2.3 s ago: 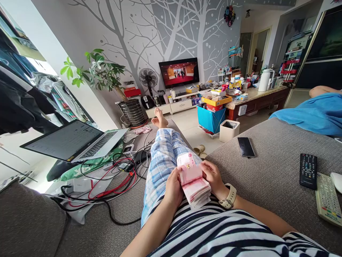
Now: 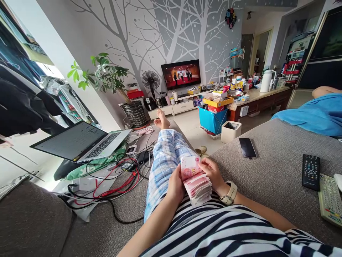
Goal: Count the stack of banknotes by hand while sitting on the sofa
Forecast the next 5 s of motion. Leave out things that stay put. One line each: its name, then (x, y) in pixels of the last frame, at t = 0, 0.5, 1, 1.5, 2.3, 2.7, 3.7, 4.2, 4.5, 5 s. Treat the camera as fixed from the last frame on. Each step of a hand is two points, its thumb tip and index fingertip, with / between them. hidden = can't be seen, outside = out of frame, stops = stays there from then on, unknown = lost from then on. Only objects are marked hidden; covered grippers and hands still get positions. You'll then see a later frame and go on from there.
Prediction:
stack of banknotes: (196, 181) (195, 182) (193, 174) (197, 161) (203, 167) stops
left hand: (182, 165)/(187, 164) (179, 163)/(181, 167) (185, 157)/(189, 156) (194, 162)/(197, 156) (202, 183)/(197, 165) (205, 187)/(205, 173) (207, 189)/(204, 172) (203, 185)/(203, 172) stops
right hand: (199, 164)/(201, 169) (201, 171)/(196, 173) (199, 181)/(187, 163) (196, 156)/(191, 151) (205, 158)/(196, 157) (207, 152)/(198, 154) (205, 152)/(195, 157) stops

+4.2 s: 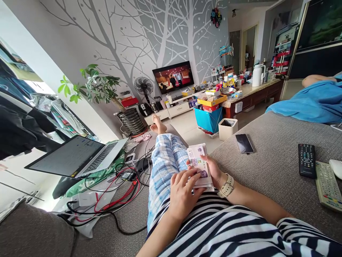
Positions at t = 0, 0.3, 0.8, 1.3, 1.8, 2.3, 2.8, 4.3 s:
left hand: (202, 187)/(201, 175) (201, 186)/(201, 174) (202, 188)/(203, 174) (190, 175)/(187, 168) (192, 167)/(194, 166) (193, 164)/(198, 160) (190, 164)/(198, 163) (195, 171)/(201, 172)
right hand: (201, 155)/(190, 162) (200, 155)/(189, 161) (200, 156)/(189, 161) (196, 167)/(189, 161) (194, 158)/(190, 156) (201, 157)/(198, 160) (199, 161)/(193, 163) (202, 159)/(196, 165)

